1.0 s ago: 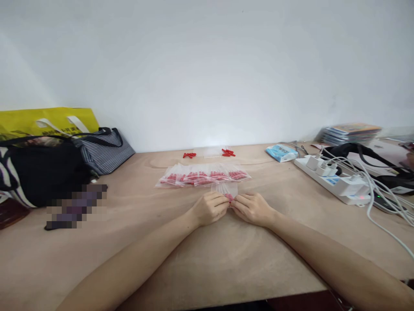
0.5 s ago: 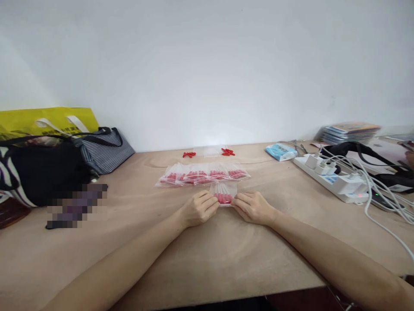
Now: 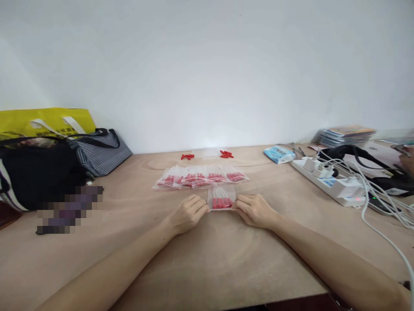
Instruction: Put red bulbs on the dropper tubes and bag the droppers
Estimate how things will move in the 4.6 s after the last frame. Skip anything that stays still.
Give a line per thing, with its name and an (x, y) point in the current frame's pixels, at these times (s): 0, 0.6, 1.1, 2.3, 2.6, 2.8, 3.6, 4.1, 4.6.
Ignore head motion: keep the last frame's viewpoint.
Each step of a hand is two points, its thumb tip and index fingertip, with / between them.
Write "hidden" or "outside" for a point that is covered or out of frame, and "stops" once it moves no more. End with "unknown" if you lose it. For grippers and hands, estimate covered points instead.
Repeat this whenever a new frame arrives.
clear bag of red-bulb droppers: (222, 198) (244, 186) (253, 173) (247, 177) stops
clear bag of red-bulb droppers: (234, 175) (234, 175) (235, 175) (227, 197) stops
left hand: (208, 209)/(206, 212) (209, 194)/(212, 188) (232, 181)/(234, 181) (217, 207)/(222, 205) (216, 205)/(220, 203) (214, 203)/(216, 204) (228, 208)/(228, 209) (224, 207)/(226, 206) (225, 207)/(226, 207)
right hand: (236, 209)/(237, 212) (261, 181)/(262, 184) (264, 175)/(267, 178) (236, 214)/(237, 213) (241, 210)/(239, 211) (242, 209)/(240, 209) (234, 209)/(237, 214) (235, 207)/(234, 210) (233, 207)/(234, 211)

